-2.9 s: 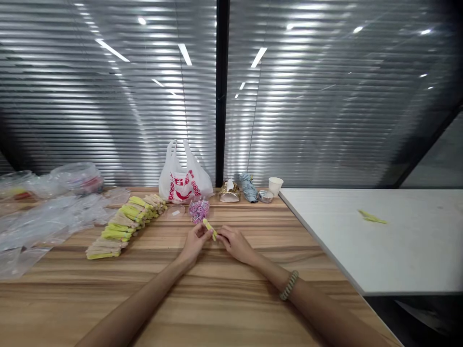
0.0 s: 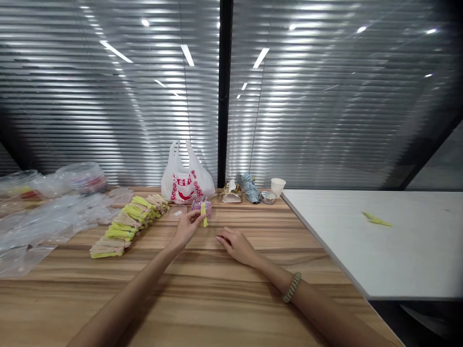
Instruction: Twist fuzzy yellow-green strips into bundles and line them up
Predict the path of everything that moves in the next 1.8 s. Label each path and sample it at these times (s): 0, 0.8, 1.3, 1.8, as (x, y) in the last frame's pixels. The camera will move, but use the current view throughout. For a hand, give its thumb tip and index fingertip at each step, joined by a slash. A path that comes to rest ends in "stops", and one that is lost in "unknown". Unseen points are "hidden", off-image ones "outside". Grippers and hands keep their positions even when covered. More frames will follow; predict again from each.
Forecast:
fuzzy yellow-green strip bundle: (204, 214) (140, 201) stops
left hand: (207, 216)/(209, 215) (136, 203)/(141, 203) stops

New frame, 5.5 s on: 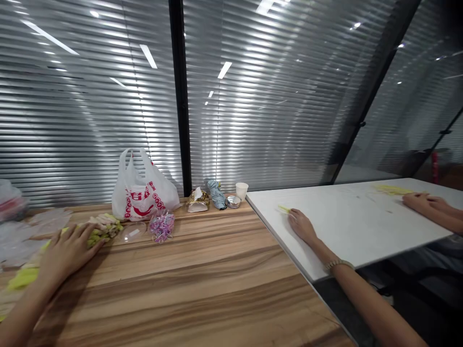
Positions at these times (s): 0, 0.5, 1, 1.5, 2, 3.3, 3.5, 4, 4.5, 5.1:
fuzzy yellow-green strip bundle: (287, 211) (191, 235) (167, 248) (171, 243) (172, 241) (168, 249) (167, 248) (165, 251) stops
right hand: (290, 215)/(286, 211) (202, 234)/(200, 231) (182, 248)/(183, 244) (184, 246)/(188, 239) (186, 243)/(190, 236) (187, 242)/(186, 241) (186, 243)/(185, 241) (183, 246)/(180, 245) (181, 249)/(178, 248) (183, 243)/(176, 252)

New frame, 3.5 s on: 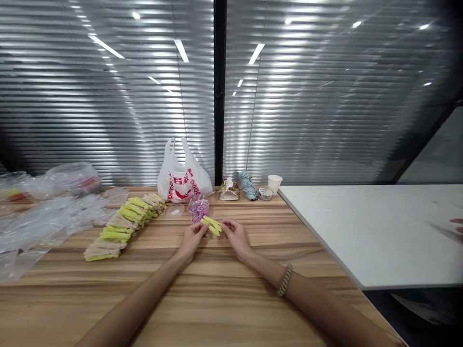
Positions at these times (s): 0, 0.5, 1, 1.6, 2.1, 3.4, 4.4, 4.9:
left hand: (210, 225)/(211, 232) (210, 226)/(211, 227) (209, 225)/(210, 225) (211, 226)/(210, 229) (213, 227)/(213, 229) (209, 226)/(206, 231) (191, 218)/(193, 218) (195, 223)/(199, 220)
right hand: (221, 226)/(219, 225) (218, 228)/(216, 227) (216, 230)/(213, 230) (218, 225)/(212, 233) (219, 225)/(212, 232) (213, 237)/(204, 231) (215, 232)/(210, 233) (215, 232)/(209, 233)

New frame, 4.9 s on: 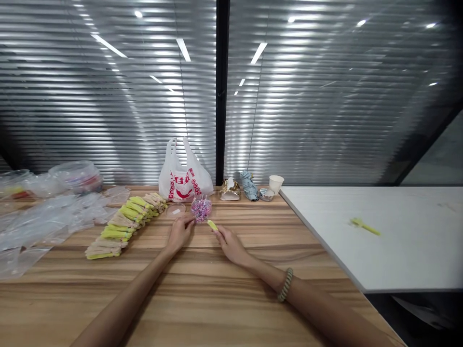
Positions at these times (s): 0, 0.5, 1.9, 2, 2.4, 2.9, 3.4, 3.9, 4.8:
fuzzy yellow-green strip bundle: (213, 227) (217, 221) (224, 224) (224, 222) (224, 224) (227, 220) (226, 223) (226, 224) (222, 226)
small pink elastic band: hidden (209, 219) (216, 227) (216, 226) (218, 228) (221, 228) (218, 230) (218, 230) (213, 231)
left hand: (195, 221)/(200, 218) (206, 221)/(206, 219) (216, 229)/(213, 227) (216, 229)/(214, 227) (219, 232)/(218, 229) (219, 228)/(223, 232) (216, 235)/(221, 236) (216, 233)/(221, 237) (215, 233)/(218, 228)
right hand: (215, 231)/(209, 231) (217, 228)/(215, 214) (218, 226)/(217, 228) (219, 226)/(217, 228) (219, 226)/(216, 227) (222, 223)/(221, 223) (220, 227)/(219, 224) (219, 227)/(219, 223) (215, 230)/(213, 225)

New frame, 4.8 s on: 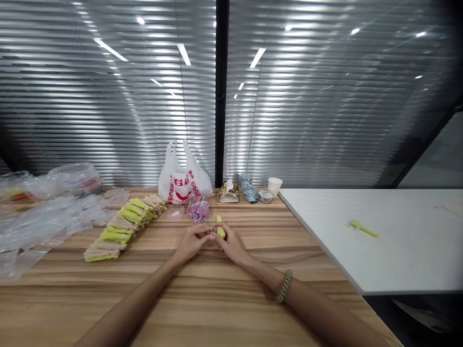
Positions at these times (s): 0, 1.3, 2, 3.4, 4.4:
fuzzy yellow-green strip bundle: (221, 227) (210, 229) (210, 232) (214, 227) (219, 223)
left hand: (214, 234)/(217, 230) (208, 230)/(208, 224) (211, 232)/(210, 232) (213, 231)/(216, 234) (215, 226)/(215, 232)
right hand: (214, 231)/(212, 226) (214, 234)/(206, 228) (217, 235)/(209, 230) (220, 230)/(217, 234) (222, 226)/(218, 231)

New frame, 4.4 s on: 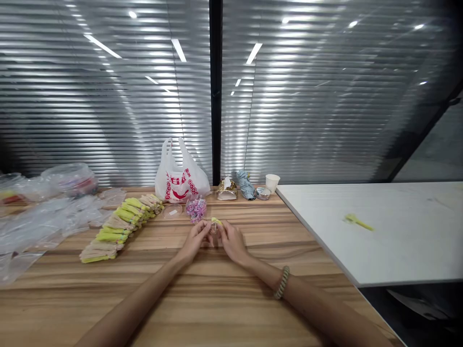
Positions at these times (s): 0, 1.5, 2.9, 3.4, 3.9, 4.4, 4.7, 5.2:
fuzzy yellow-green strip bundle: (216, 222) (211, 229) (211, 229) (210, 225) (207, 226) (203, 226) (200, 224) (190, 222)
left hand: (212, 225)/(213, 230) (209, 226)/(209, 225) (209, 227)/(209, 227) (206, 224)/(207, 224) (210, 229)/(212, 227) (205, 223)/(205, 226) (202, 221)/(204, 221) (190, 216)/(193, 221)
right hand: (219, 224)/(216, 229) (220, 233)/(215, 230) (214, 233)/(212, 228) (217, 231)/(217, 231) (213, 236)/(211, 231) stops

